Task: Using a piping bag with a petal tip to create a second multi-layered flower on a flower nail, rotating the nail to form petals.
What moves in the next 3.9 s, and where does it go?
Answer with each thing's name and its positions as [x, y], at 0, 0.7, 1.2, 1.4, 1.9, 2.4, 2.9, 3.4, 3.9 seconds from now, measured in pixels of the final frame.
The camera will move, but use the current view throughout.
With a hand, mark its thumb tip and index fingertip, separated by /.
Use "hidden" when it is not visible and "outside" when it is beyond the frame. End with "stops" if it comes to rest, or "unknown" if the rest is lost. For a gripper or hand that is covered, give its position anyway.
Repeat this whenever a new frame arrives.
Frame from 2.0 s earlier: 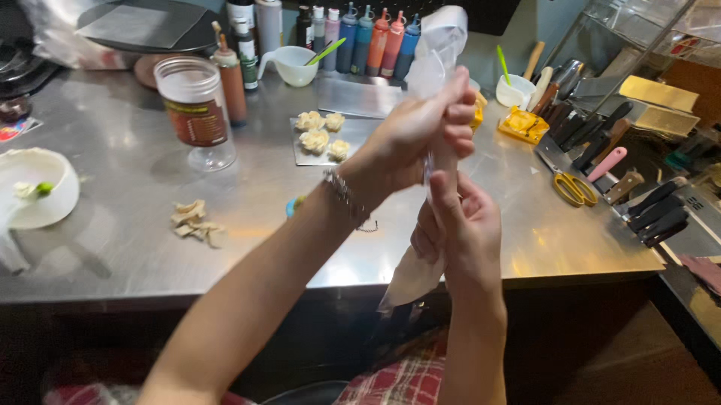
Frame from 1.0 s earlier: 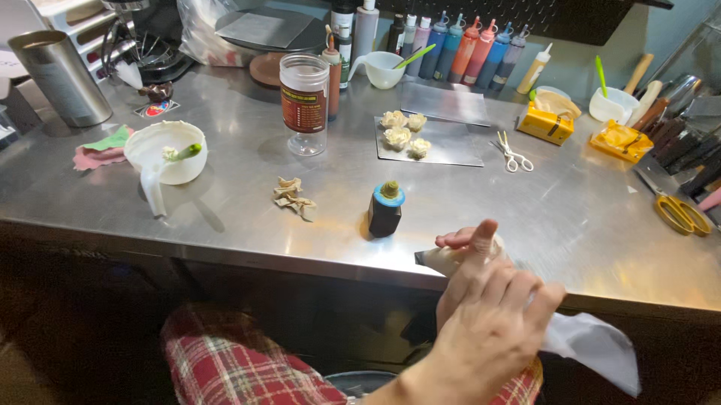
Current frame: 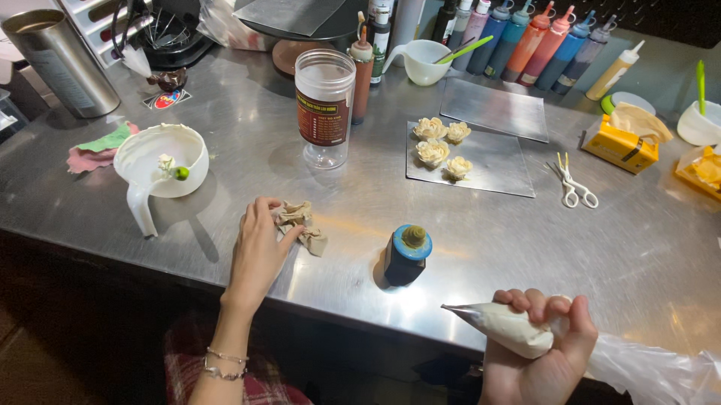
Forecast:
piping bag of white cream: [524, 331] [438, 396] outside outside [533, 385] [527, 374] [546, 360] [563, 393] outside
crumpled brown paper towel: [300, 226] outside outside outside [303, 252] stops
blue flower nail with icing cone: [412, 241] [412, 241] [412, 241] [412, 241] [412, 241] [412, 241] [408, 230] [415, 241] outside
left hand: [298, 227]/[282, 209] outside/[343, 400] outside [344, 404]/[352, 392] [368, 264]/[356, 219] [502, 372]/[525, 357] [410, 253]/[395, 226] [416, 261]/[414, 246] outside
right hand: [583, 302]/[559, 316] [487, 341]/[466, 349] [482, 344]/[459, 360] [516, 351]/[494, 366] [601, 362]/[559, 363] [576, 349]/[540, 309] [596, 346]/[578, 338] [629, 367]/[607, 382] outside

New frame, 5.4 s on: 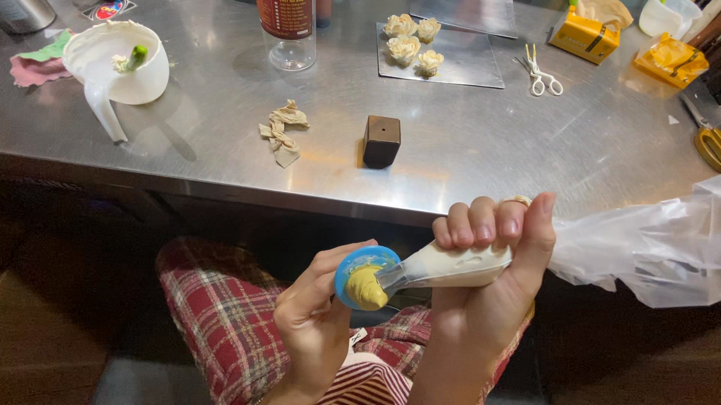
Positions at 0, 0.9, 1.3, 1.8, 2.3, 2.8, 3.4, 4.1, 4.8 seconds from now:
piping bag of white cream: [475, 263] [481, 289] [475, 287] [485, 282] [472, 287] [476, 301] [473, 288] [477, 290] [485, 297]
blue flower nail with icing cone: [368, 278] [366, 278] [361, 279] [355, 287] [359, 286] stops
left hand: [369, 279]/[372, 261] [369, 276]/[371, 262] [363, 277]/[366, 263] [356, 288]/[360, 273] [355, 285]/[360, 275] [360, 286]/[360, 281] [352, 286]/[356, 280] [364, 289]/[354, 282] [364, 288]/[357, 286]
right hand: [554, 201]/[505, 242] [578, 225]/[517, 271] [571, 225]/[513, 269] [581, 232]/[520, 267] [570, 229]/[507, 266] [583, 240]/[518, 282] [573, 229]/[509, 268] [580, 235]/[511, 271] [593, 244]/[527, 280]

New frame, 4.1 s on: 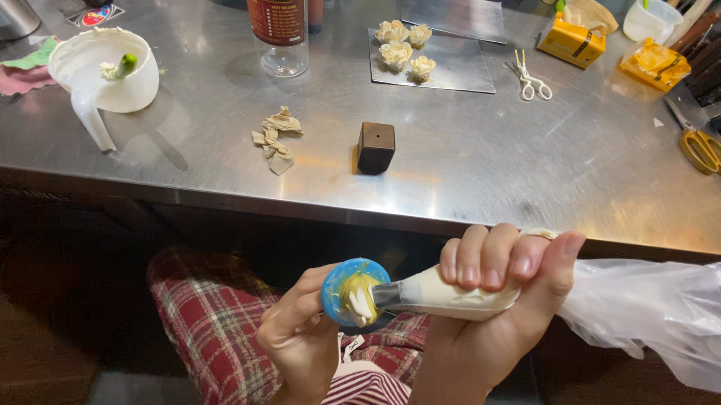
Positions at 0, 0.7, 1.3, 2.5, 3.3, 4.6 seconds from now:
piping bag of white cream: [478, 299] [486, 306] [488, 287] [476, 291] [472, 292] [465, 292]
right hand: [579, 243]/[512, 280] [592, 252]/[528, 289] [585, 238]/[520, 270] [573, 235]/[512, 269] [567, 233]/[505, 267] [560, 231]/[500, 264]

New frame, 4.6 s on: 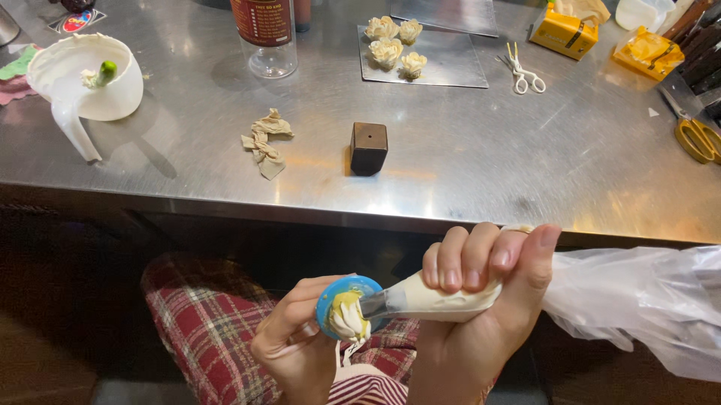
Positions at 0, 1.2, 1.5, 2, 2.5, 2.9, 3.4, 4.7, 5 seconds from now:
piping bag of white cream: [460, 301] [463, 288] [471, 273] [450, 281] [455, 299] [454, 299] [459, 294] [456, 296] [465, 295]
blue flower nail with icing cone: [350, 308] [343, 302] [345, 286] [355, 295] [358, 299] [354, 301] stops
left hand: [359, 307]/[346, 306] [347, 302]/[339, 296] [330, 289]/[340, 277] [364, 299]/[354, 297] [360, 300]/[353, 303] [358, 305]/[351, 304] [356, 307]/[347, 305] stops
right hand: [557, 236]/[495, 272] [555, 231]/[498, 260] [546, 218]/[505, 240] [525, 211]/[478, 244] [543, 228]/[487, 265] [542, 227]/[487, 261] [551, 235]/[492, 262] [544, 225]/[490, 258] [552, 234]/[497, 261]

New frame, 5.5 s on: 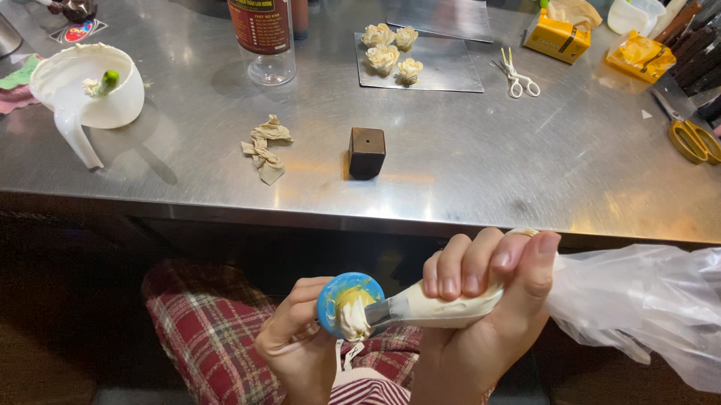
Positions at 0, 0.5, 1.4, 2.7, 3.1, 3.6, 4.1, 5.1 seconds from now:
piping bag of white cream: [462, 308] [464, 314] [471, 272] [465, 305] [464, 299] [463, 289] [467, 307] [467, 300]
left hand: [359, 307]/[346, 306] [359, 303]/[345, 311] [344, 302]/[342, 294] [360, 305]/[352, 309] [361, 304]/[351, 307] [360, 308]/[347, 310] [366, 309]/[353, 307] [364, 315]/[351, 307]
right hand: [554, 240]/[495, 268] [558, 246]/[498, 276] [548, 225]/[503, 238] [563, 242]/[501, 267] [560, 238]/[501, 261] [551, 234]/[497, 253] [568, 250]/[505, 270] [563, 237]/[505, 260]

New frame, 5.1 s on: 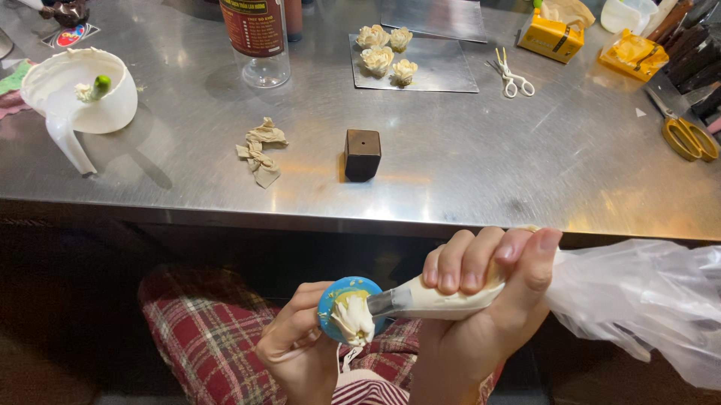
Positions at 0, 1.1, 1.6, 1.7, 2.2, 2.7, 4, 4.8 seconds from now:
piping bag of white cream: [462, 301] [461, 318] [460, 317] [460, 311] [464, 287] [449, 289] [449, 306] [454, 315]
blue flower nail with icing cone: [351, 309] [349, 310] [348, 312] [348, 312] [339, 295] [352, 304] stops
left hand: [360, 317]/[347, 310] [353, 307]/[341, 315] [355, 310]/[342, 316] [353, 311]/[341, 313] [319, 301]/[326, 290] [358, 304]/[353, 303] [357, 305]/[350, 315] [358, 309]/[351, 311]
right hand: [556, 238]/[499, 261] [559, 250]/[500, 275] [556, 247]/[497, 272] [553, 245]/[496, 267] [550, 236]/[501, 252] [530, 222]/[482, 246] [543, 238]/[485, 262] [550, 243]/[491, 269]

